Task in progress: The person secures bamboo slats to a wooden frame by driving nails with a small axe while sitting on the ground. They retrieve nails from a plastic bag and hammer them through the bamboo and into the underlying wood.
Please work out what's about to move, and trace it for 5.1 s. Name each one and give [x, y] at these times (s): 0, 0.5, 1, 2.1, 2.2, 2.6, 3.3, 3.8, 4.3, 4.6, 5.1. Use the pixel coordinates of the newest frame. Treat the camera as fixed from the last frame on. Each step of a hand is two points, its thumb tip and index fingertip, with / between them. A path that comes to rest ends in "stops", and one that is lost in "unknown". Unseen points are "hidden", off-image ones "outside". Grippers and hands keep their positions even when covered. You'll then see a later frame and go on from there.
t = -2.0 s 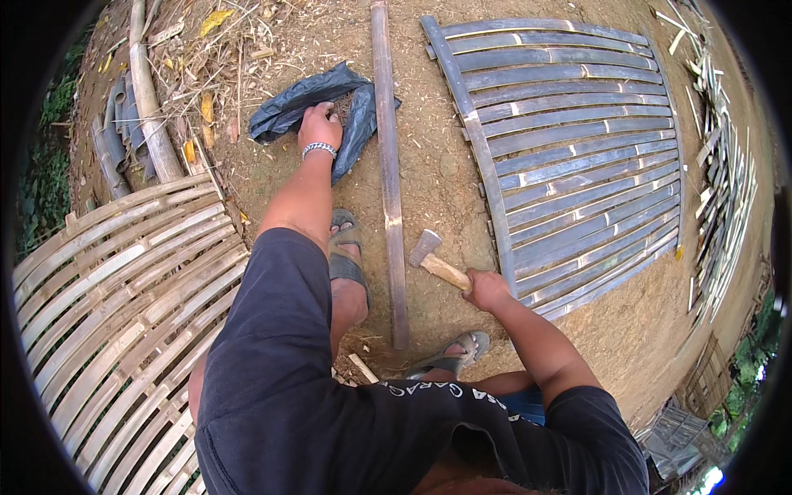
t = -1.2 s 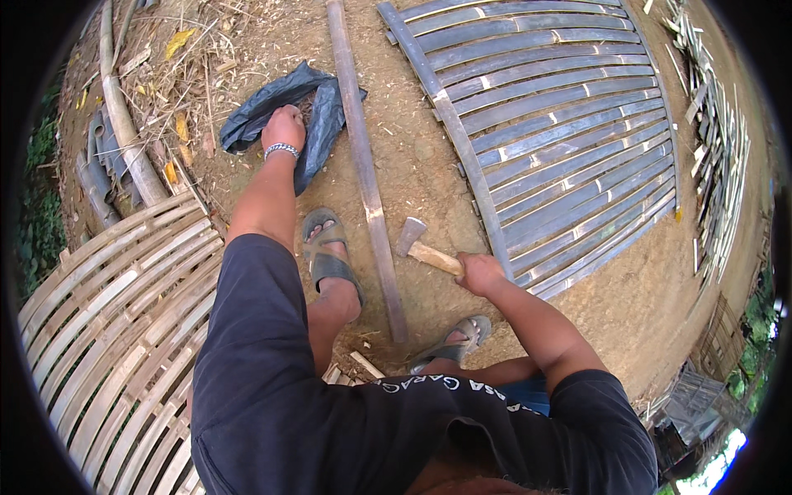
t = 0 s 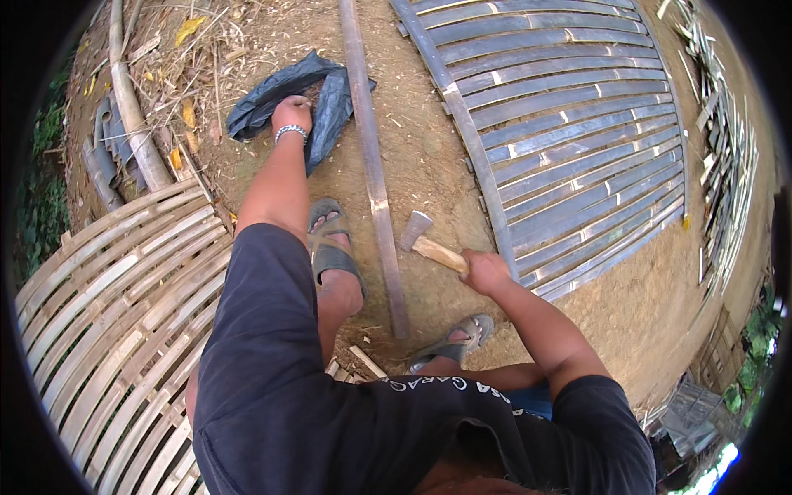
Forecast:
small axe with wooden handle: [433, 246] [432, 250] [483, 205] [567, 142] [584, 128] [581, 131] [585, 125] [580, 121] [559, 159] [526, 163] [525, 164]
small metal nail: hidden [288, 103] [445, 85] hidden hidden hidden hidden [469, 106] [468, 131] [467, 146] [465, 171]
left hand: [311, 104]/[308, 102] [295, 100]/[290, 99] [449, 86]/[445, 81] [480, 106]/[480, 101] [480, 109]/[480, 104] [481, 114]/[482, 107] [481, 107]/[484, 101] [475, 106]/[476, 102] [468, 191]/[467, 188] [467, 193]/[468, 190] [471, 181]/[467, 178]
right hand: [464, 277]/[469, 263] [460, 280]/[458, 264] [493, 251]/[503, 236] [549, 168]/[562, 179] [558, 147]/[572, 164] [556, 145]/[572, 164] [559, 137]/[579, 154] [557, 134]/[576, 150] [562, 192]/[569, 181] [542, 198]/[545, 183] [542, 199]/[544, 184]

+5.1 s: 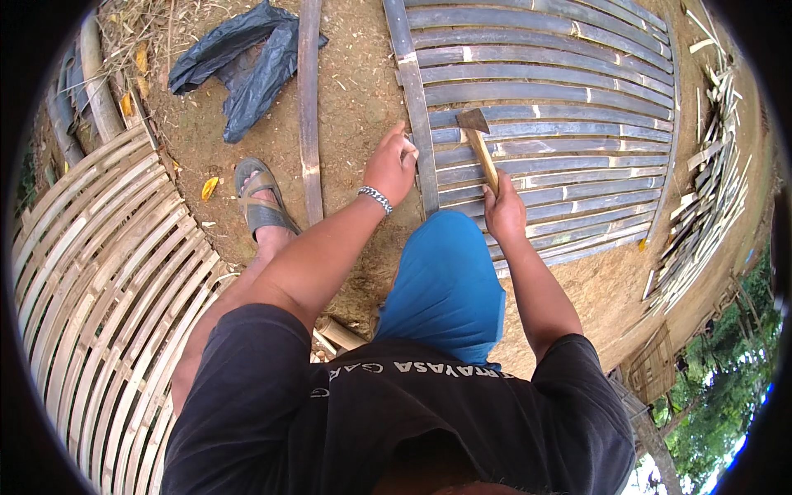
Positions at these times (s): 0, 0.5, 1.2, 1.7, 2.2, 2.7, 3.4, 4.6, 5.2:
small axe with wooden handle: [480, 147] [480, 148] [481, 150] [481, 151] [483, 152] [464, 160] [469, 159] [444, 178] [460, 192]
small metal nail: [410, 144] [417, 150] [412, 128] [415, 131] [422, 130] [424, 129] [423, 130] hidden hidden
left hand: [414, 155]/[411, 152] [425, 150]/[411, 123] [419, 129]/[416, 125] [419, 130]/[419, 127] [422, 131]/[422, 127] [421, 131]/[422, 126] [418, 133]/[421, 126] [434, 42]/[427, 9] [429, 43]/[426, 11]
right hand: [488, 188]/[495, 172] [484, 188]/[493, 172] [482, 187]/[491, 172] [482, 189]/[491, 173] [482, 189]/[492, 173] [477, 190]/[480, 172] [476, 189]/[479, 172] [473, 203]/[470, 180] [482, 196]/[480, 166]

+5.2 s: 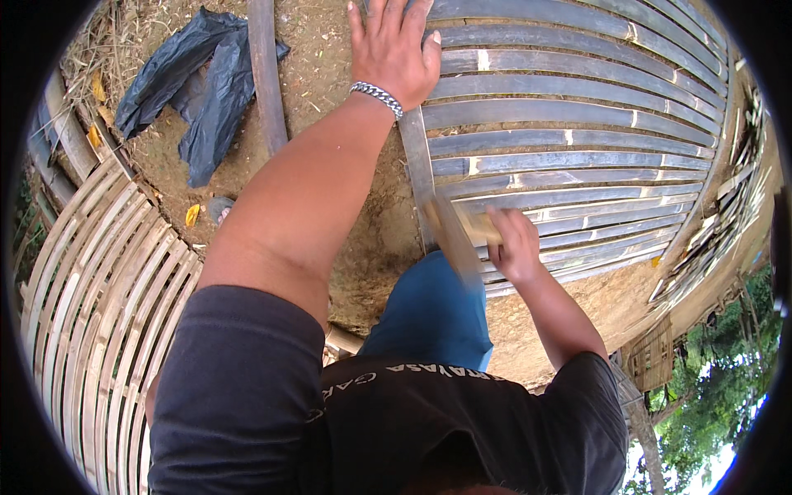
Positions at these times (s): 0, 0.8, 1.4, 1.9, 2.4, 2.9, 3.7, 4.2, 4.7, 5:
small axe with wooden handle: [463, 233] [447, 211] [454, 178] [451, 179] [441, 248] [457, 234] [495, 188] [551, 198] stops
right hand: [489, 233]/[488, 207] [489, 235]/[482, 204] [488, 223]/[489, 197] [486, 225]/[487, 205] [476, 237]/[479, 221] [482, 240]/[481, 219] [493, 222]/[500, 215] [512, 197]/[518, 205] [509, 193]/[513, 199] [508, 193]/[513, 198]

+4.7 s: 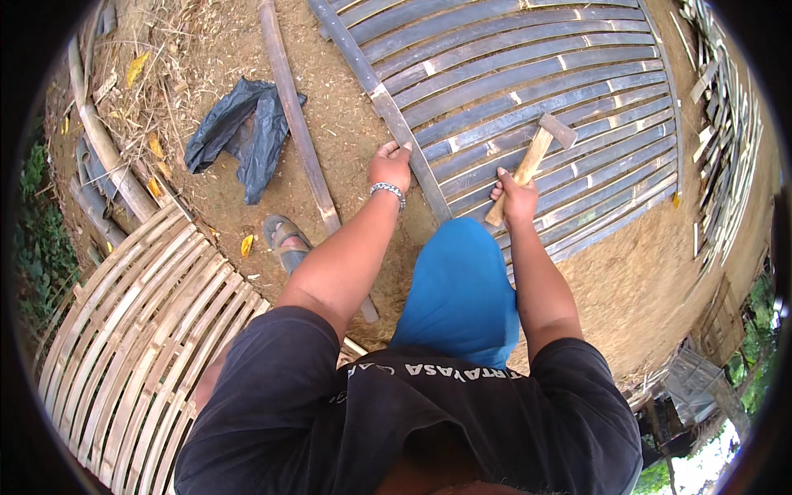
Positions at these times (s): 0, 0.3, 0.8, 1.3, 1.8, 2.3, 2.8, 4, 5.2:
small axe with wooden handle: [533, 157] [532, 158] [539, 158] [540, 158] [539, 158] [539, 162] [535, 157] [532, 163] [479, 178]
small metal nail: hidden hidden hidden hidden hidden hidden [208, 173] hidden [432, 97]
left hand: [411, 142]/[401, 142] [413, 143]/[400, 143] [359, 137]/[353, 133] [253, 125]/[249, 125] [252, 125]/[252, 127] [246, 140]/[248, 140] [222, 163]/[222, 165] [449, 110]/[452, 91] [429, 100]/[441, 88]
right hand: [500, 170]/[507, 175] [500, 170]/[507, 175] [506, 170]/[513, 176] [509, 171]/[515, 176] [509, 171]/[514, 176] [506, 171]/[513, 176] [501, 170]/[507, 175] [498, 172]/[505, 178] [440, 185]/[448, 189]

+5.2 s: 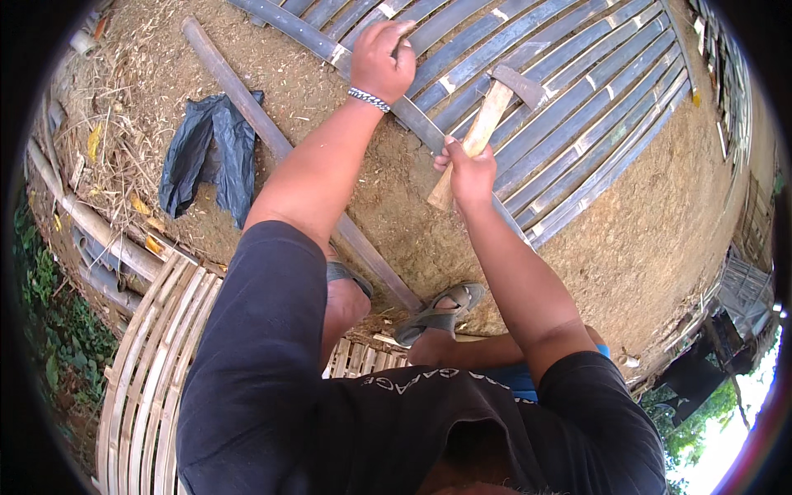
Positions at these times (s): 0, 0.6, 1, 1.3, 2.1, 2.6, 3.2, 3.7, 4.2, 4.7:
small axe with wooden handle: [490, 118] [487, 116] [485, 115] [485, 115] [483, 115] [477, 114] [461, 140] [448, 140] [488, 129] [468, 138]
small metal nail: [403, 40] [399, 112] [410, 112] [415, 113] [412, 115] [415, 113] [418, 114] [414, 115] hidden hidden
left hand: [401, 44]/[410, 27] [400, 116]/[397, 108] [411, 117]/[409, 109] [411, 115]/[410, 111] [409, 117]/[406, 113] [413, 115]/[410, 112] [413, 117]/[409, 115] [414, 119]/[412, 115] [384, 93]/[385, 80] [393, 37]/[377, 10]

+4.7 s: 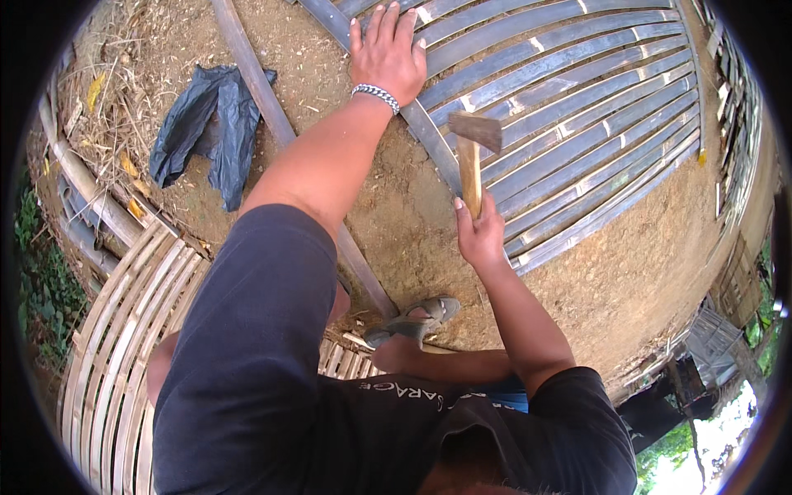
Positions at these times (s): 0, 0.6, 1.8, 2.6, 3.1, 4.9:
small axe with wooden handle: [471, 157] [502, 204] [442, 171] [488, 147] [468, 162] [461, 160]
right hand: [459, 205]/[470, 193] [486, 210]/[489, 184] [413, 211]/[416, 203] [497, 190]/[502, 164] [496, 200]/[492, 174] [481, 198]/[486, 181]

